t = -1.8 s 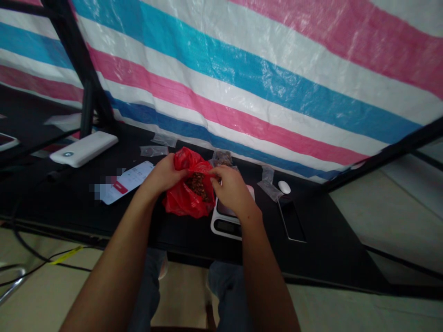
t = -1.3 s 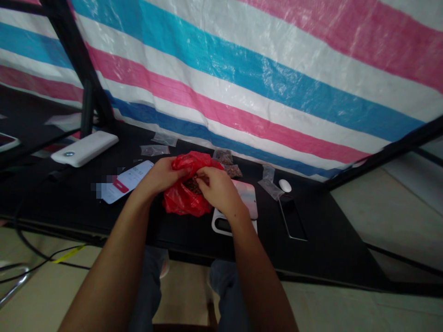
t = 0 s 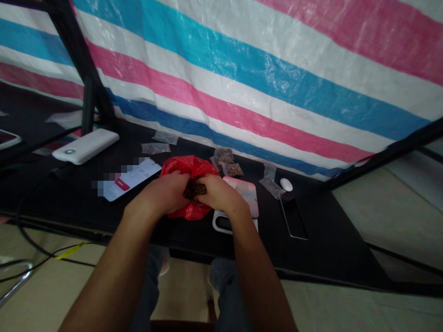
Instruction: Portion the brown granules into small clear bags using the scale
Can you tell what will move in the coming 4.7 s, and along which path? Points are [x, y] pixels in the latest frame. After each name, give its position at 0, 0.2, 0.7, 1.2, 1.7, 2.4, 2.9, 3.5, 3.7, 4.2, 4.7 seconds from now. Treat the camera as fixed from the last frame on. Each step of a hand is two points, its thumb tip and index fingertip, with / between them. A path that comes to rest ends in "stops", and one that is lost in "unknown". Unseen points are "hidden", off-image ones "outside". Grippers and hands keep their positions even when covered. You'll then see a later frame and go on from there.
left hand: [186, 197]/[190, 190] [190, 184]/[197, 186] [189, 189]/[196, 190] [193, 185]/[198, 187] [201, 185]/[204, 188] [198, 184]/[202, 185] [192, 196]/[200, 192] [193, 185]/[197, 186] [192, 184]/[198, 185] [197, 185]/[202, 186] [212, 184]/[218, 186]
right hand: [198, 196]/[192, 195] [197, 193]/[189, 192] [200, 189]/[195, 189] [230, 178]/[228, 177] [242, 186]/[238, 184] [217, 185]/[209, 189] [201, 195]/[198, 191] [206, 188]/[200, 193] [208, 185]/[202, 189] [244, 183]/[240, 186] [242, 185]/[238, 185]

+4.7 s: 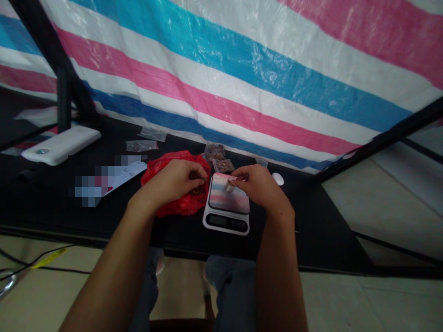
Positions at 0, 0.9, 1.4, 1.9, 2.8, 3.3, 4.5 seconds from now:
left hand: [201, 181]/[207, 183] [234, 180]/[242, 184] [199, 159]/[206, 157] unknown
right hand: [232, 181]/[228, 181] [248, 166]/[244, 164] [220, 189]/[210, 183] [187, 194]/[184, 196] [189, 188]/[181, 191] [191, 184]/[184, 187] [232, 181]/[228, 184]

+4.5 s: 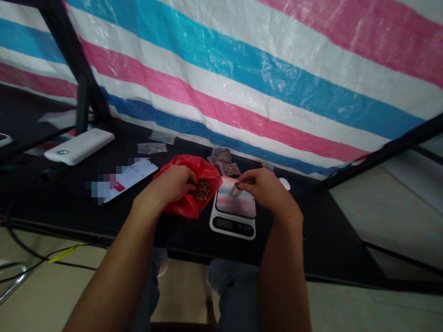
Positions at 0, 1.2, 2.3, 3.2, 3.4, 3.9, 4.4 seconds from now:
left hand: [192, 187]/[197, 188] [194, 185]/[199, 187] [210, 190]/[212, 193] [240, 181]/[245, 180] [241, 181]/[245, 180] [207, 175]/[214, 180] [184, 189]/[189, 191]
right hand: [240, 185]/[236, 187] [244, 182]/[240, 181] [250, 182]/[236, 176] [251, 178]/[245, 177] [252, 179]/[246, 177] [230, 176]/[222, 175] [196, 193]/[187, 196]

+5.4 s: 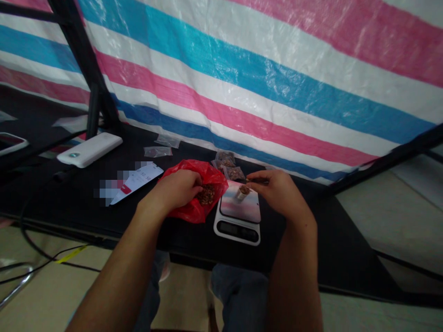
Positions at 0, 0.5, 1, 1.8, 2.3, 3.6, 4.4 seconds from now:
left hand: [200, 188]/[200, 192] [226, 185]/[226, 188] [243, 189]/[246, 189] [242, 188]/[246, 189] [247, 189]/[249, 185] [239, 188]/[244, 189] [239, 186]/[244, 185]
right hand: [248, 184]/[242, 182] [247, 188]/[240, 189] [250, 189]/[240, 187] [251, 184]/[245, 179] [247, 187]/[246, 184] [248, 194]/[245, 193] [243, 208]/[238, 205]

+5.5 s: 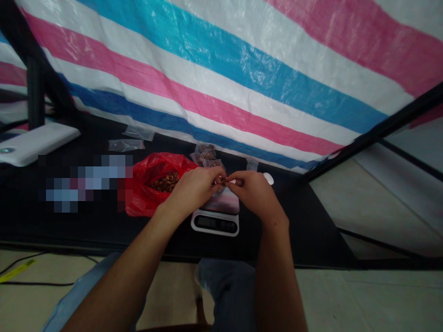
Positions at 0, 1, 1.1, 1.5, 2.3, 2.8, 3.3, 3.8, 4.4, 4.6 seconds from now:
small clear zip bag: [252, 182] [252, 182] [252, 182] [252, 182] [252, 182] [252, 182] [252, 182] [254, 178] [234, 180] [218, 180]
left hand: [219, 185]/[223, 180] [211, 175]/[215, 176] [210, 175]/[215, 176] [212, 175]/[215, 176] [216, 180]/[217, 181] [214, 181]/[216, 181] [217, 176]/[215, 179] [212, 173]/[211, 176] [229, 194]/[237, 160] [225, 192]/[232, 163]
right hand: [227, 183]/[222, 182] [221, 179]/[216, 179] [222, 179]/[217, 178] [227, 174]/[227, 171] [219, 180]/[218, 176] [247, 165]/[244, 163] [255, 190]/[258, 178] [253, 189]/[258, 179] [236, 187]/[238, 165] [217, 189]/[219, 165]

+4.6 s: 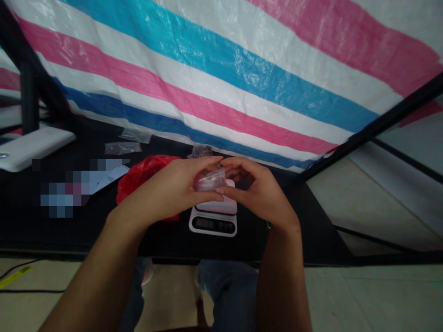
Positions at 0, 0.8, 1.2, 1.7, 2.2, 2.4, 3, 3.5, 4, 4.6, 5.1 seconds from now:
small clear zip bag: [211, 181] [206, 185] [208, 186] [209, 186] [209, 184] [209, 184] [213, 183] [213, 178] [198, 165] [202, 172] [230, 150]
left hand: [222, 192]/[229, 163] [207, 190]/[205, 187] [210, 193]/[213, 180] [215, 194]/[215, 181] [219, 194]/[218, 182] [220, 194]/[219, 178] [218, 193]/[223, 175] [219, 189]/[222, 166] [204, 162]/[200, 139] [209, 180]/[208, 144] [164, 164]/[162, 165]
right hand: [213, 190]/[215, 166] [221, 194]/[220, 181] [219, 192]/[218, 182] [220, 193]/[215, 182] [220, 192]/[215, 180] [222, 192]/[216, 178] [222, 188]/[218, 173] [220, 183]/[218, 165] [216, 190]/[216, 179] [208, 180]/[205, 183] [236, 155]/[233, 156]

